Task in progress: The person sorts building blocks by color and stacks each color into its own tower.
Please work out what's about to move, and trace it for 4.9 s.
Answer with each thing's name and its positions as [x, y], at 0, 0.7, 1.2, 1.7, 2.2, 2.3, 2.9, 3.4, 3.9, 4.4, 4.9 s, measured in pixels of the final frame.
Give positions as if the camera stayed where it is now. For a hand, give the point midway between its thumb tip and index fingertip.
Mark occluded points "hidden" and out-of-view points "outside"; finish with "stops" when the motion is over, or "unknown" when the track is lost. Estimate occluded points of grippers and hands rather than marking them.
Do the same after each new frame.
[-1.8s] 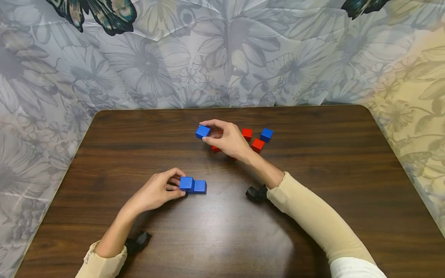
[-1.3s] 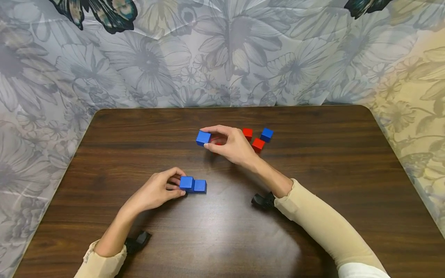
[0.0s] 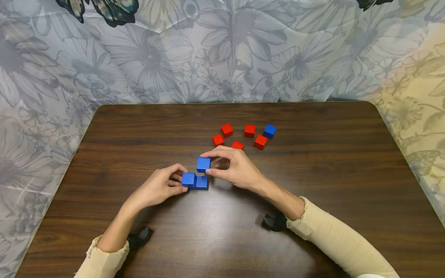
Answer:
blue cube block: [203, 164] [201, 175] [200, 177] stops
right hand: [210, 165] [208, 177] [207, 178] [207, 179] [207, 180] [207, 180] [207, 181] [210, 175] [221, 164] [235, 152] [249, 142]

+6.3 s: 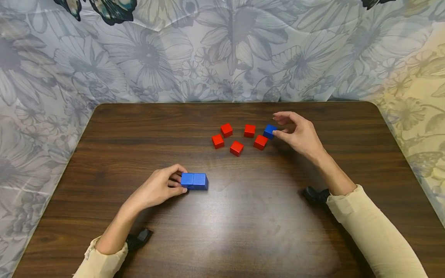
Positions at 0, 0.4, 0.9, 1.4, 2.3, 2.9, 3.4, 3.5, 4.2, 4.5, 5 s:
blue cube block: [270, 131] [270, 131] [270, 131] [269, 131] [273, 128] [276, 121] [271, 125] [267, 128] [249, 139] [237, 146] [222, 155]
right hand: [281, 124] [281, 125] [277, 128] [276, 131] [278, 127] [283, 120] [277, 125] [274, 128] [253, 139] [241, 147] [227, 157]

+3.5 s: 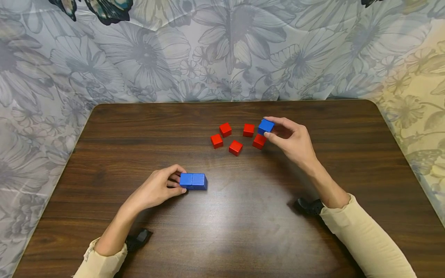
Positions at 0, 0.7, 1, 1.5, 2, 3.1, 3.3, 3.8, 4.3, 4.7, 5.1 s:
blue cube block: [266, 127] [247, 138] [236, 146] [221, 155] [211, 160] [194, 173] [192, 175] stops
left hand: [192, 185] [192, 185] [192, 184] [191, 184] [192, 184] [192, 184] [191, 184] [192, 184] [191, 184] [190, 184] [183, 175]
right hand: [272, 127] [252, 138] [240, 147] [225, 157] [215, 162] [198, 177] [197, 178] [197, 179] [197, 179] [198, 181] [211, 176]

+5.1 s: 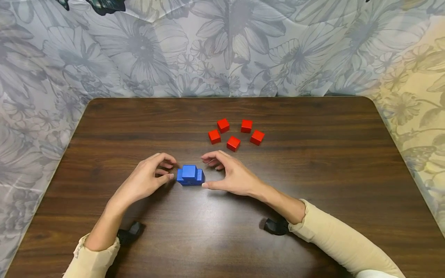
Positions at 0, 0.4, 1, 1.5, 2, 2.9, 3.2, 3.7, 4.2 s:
left hand: [180, 171] [178, 159] [196, 147] [221, 147] [246, 151] [262, 148] [263, 146] [264, 143] [264, 142]
right hand: [208, 172] [217, 164] [243, 149] [259, 142] [270, 139] [274, 134] [275, 133] [270, 137] [267, 138]

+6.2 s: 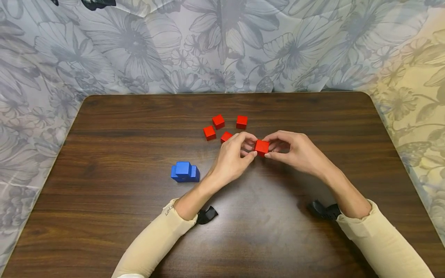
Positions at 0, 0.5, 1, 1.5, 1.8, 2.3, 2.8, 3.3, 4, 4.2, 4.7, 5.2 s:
red cube block: [262, 148] [256, 157] [247, 164] [241, 168] [238, 171] stops
left hand: [263, 147] [257, 157] [249, 164] [243, 169] [240, 172] stops
right hand: [272, 150] [267, 160] [257, 167] [251, 173] [248, 174] [244, 175] [243, 174] [247, 162] [246, 140] [243, 138] [237, 136] [233, 138]

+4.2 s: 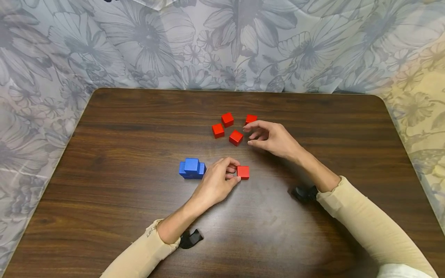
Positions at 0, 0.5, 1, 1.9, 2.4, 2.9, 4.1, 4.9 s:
red cube block: [236, 137] [236, 137] [235, 138] [236, 141] [245, 142] [251, 146] [256, 165] [256, 170]
right hand: [253, 137] [247, 135] [243, 137] [245, 141] [253, 142] [260, 147] [266, 169] [264, 173]

